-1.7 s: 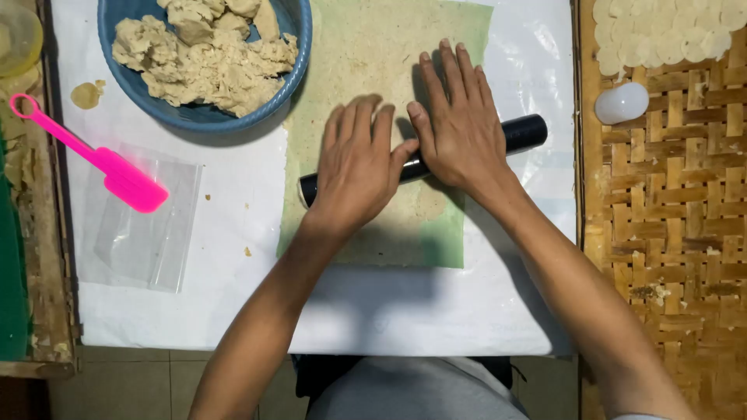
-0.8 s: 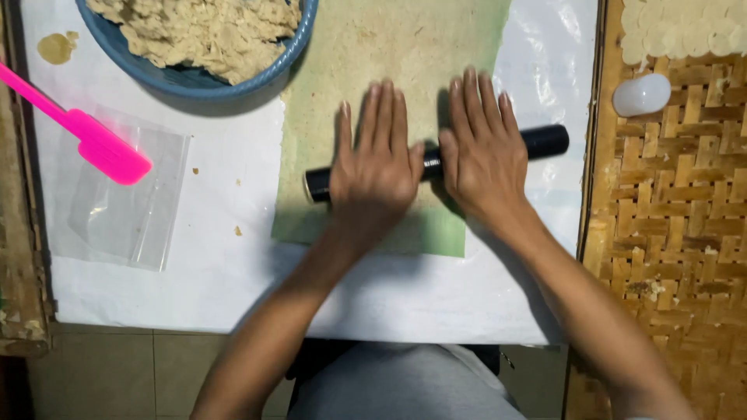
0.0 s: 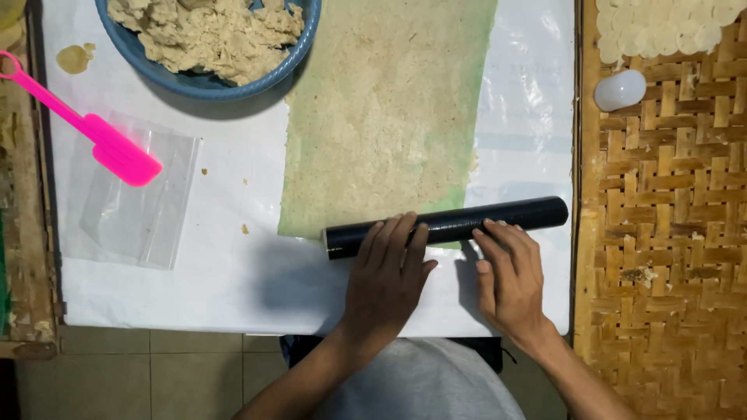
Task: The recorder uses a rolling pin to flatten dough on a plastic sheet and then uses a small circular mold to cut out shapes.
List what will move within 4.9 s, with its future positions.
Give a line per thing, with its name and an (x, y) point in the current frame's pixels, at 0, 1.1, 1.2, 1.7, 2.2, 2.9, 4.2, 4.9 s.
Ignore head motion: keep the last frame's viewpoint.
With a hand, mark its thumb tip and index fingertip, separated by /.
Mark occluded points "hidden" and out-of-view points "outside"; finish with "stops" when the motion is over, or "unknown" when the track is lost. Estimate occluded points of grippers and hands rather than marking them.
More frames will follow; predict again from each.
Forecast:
black rolling pin: (446, 226) (436, 117) (441, 123) (464, 183) (419, 116) (378, 144) (374, 149) (356, 158)
left hand: (436, 260)/(423, 223) (417, 165)/(385, 113) (418, 178)/(386, 123) (436, 227)/(424, 176) (400, 223)/(369, 185) (371, 252)/(356, 218) (365, 254)/(352, 222) (353, 260)/(341, 232)
right hand: (477, 258)/(476, 233) (409, 89)/(413, 36) (423, 101)/(422, 56) (495, 220)/(484, 178) (469, 200)/(481, 161) (491, 174)/(500, 148) (463, 192)/(468, 182) (459, 194)/(466, 189)

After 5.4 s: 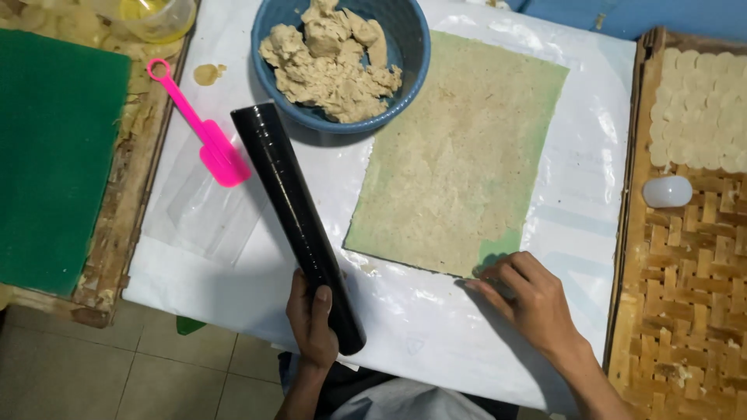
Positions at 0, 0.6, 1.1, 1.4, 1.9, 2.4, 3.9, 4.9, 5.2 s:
black rolling pin: (301, 229) (286, 231) (285, 234) (286, 239) (287, 237) (274, 228) (499, 217) (480, 215) (483, 193)
small pinch of dough: hidden hidden hidden hidden hidden (490, 109) hidden hidden (505, 239)
left hand: (325, 292)/(330, 267) (311, 285)/(315, 258) (310, 287)/(318, 269) (311, 290)/(319, 269) (314, 291)/(319, 265) (311, 297)/(315, 266) (463, 234)/(468, 197) (470, 228)/(467, 178) (484, 165)/(474, 127)
right hand: (474, 287)/(488, 280) (353, 72)/(362, 67) (351, 79)/(348, 65) (368, 81)/(348, 68) (341, 82)/(347, 77) (488, 111)/(481, 95) (508, 266)/(511, 245) (527, 201)/(548, 161) (560, 159)/(567, 120)

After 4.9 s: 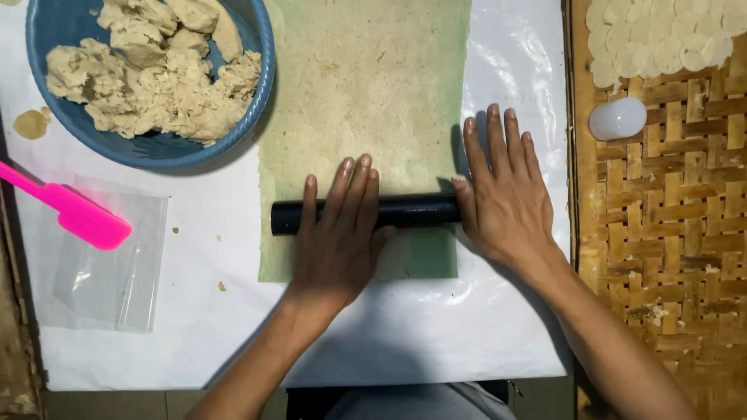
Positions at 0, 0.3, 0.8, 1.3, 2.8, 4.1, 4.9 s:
black rolling pin: (403, 211) (402, 183) (402, 192) (400, 225) (406, 290) (412, 331) (415, 334)
left hand: (394, 229)/(373, 173) (392, 150)/(374, 97) (416, 134)/(380, 72) (410, 220)/(387, 169) (424, 294)/(403, 245) (407, 343)/(412, 336) (406, 346)/(409, 333)
right hand: (456, 179)/(472, 121) (485, 118)/(480, 68) (450, 130)/(469, 105) (459, 213)/(478, 163) (461, 290)/(480, 241) (463, 326)/(455, 308) (419, 253)/(417, 242)

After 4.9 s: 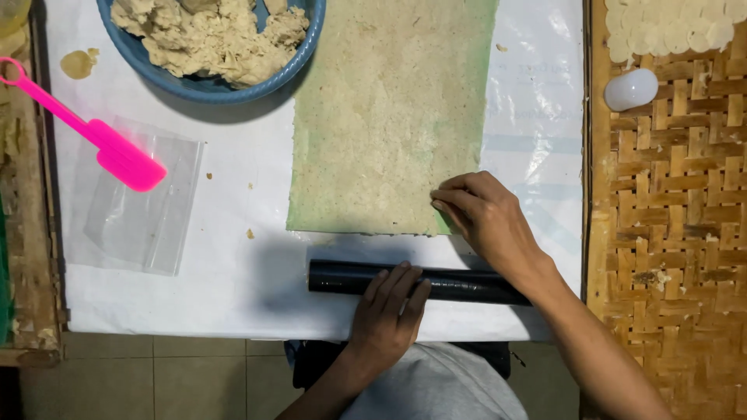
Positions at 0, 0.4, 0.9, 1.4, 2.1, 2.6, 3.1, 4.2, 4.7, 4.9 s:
black rolling pin: (430, 283) (415, 246) (403, 187) (406, 235) (364, 162) (362, 161) (369, 165) (387, 167) (420, 183) (421, 186)
small pinch of dough: hidden hidden hidden hidden hidden hidden outside (441, 199) hidden hidden
left hand: (420, 296)/(425, 281) (427, 260)/(427, 223) (428, 179)/(400, 133) (399, 264)/(411, 235) (360, 179)/(356, 157) (373, 175)/(366, 149) (371, 182)/(369, 142) (388, 185)/(389, 148) (419, 202)/(423, 166) (427, 202)/(423, 168)
right hand: (438, 205)/(437, 195) (471, 196)/(472, 167) (449, 155)/(460, 110) (451, 275)/(464, 229) (274, 40)/(245, 11) outside/(262, 6) outside (446, 203)/(446, 200) (448, 227)/(440, 212) (475, 167)/(475, 151)

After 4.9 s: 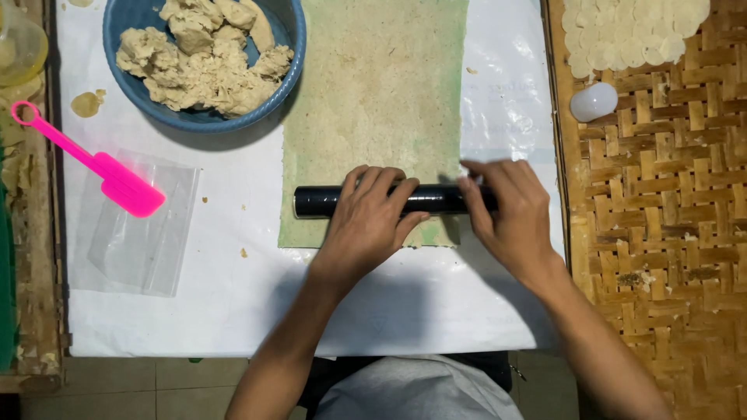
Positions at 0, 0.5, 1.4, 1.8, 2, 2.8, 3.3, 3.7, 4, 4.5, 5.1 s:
black rolling pin: (414, 199) (411, 218) (416, 281) (419, 290) (417, 288) (412, 271) (412, 221) (414, 253) (419, 276) (417, 301) (414, 312)
left hand: (422, 215)/(415, 182) (421, 209)/(396, 167) (412, 299)/(397, 271) (408, 304)/(403, 287) (410, 301)/(402, 286) (433, 279)/(429, 252) (436, 217)/(409, 172) (421, 278)/(411, 233) (415, 311)/(415, 279) (406, 323)/(411, 305) (406, 326)/(411, 309)
right hand: (464, 178)/(464, 164) (448, 198)/(458, 153) (469, 293)/(478, 279) (454, 291)/(443, 277) (457, 250)/(452, 240) (475, 236)/(472, 223) (455, 182)/(464, 142) (453, 259)/(473, 212) (471, 293)/(478, 255) (471, 269)/(461, 270) (451, 265)/(438, 271)

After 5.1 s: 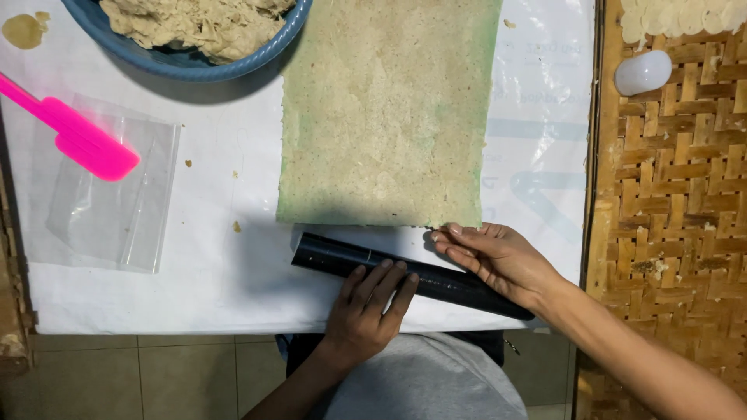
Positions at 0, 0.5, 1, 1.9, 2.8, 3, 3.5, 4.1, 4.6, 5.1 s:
black rolling pin: (414, 278) (413, 281) (413, 281) (416, 278) (410, 200) (410, 208) (403, 255) (383, 281) stops
left hand: (405, 291)/(413, 276) (407, 292)/(412, 279) (402, 289)/(412, 277) (408, 290)/(419, 261) (435, 208)/(407, 153) (426, 215)/(408, 154) (391, 284)/(397, 260) (370, 289)/(379, 275) (370, 284)/(381, 274) (371, 283)/(381, 274)
right hand: (457, 230)/(442, 235) (439, 233)/(426, 238) (459, 209)/(450, 194) (438, 226)/(430, 215) (448, 173)/(455, 128) (448, 197)/(463, 142) (461, 283)/(468, 250) (443, 215)/(426, 224) (473, 222)/(452, 222) (482, 226)/(465, 226)

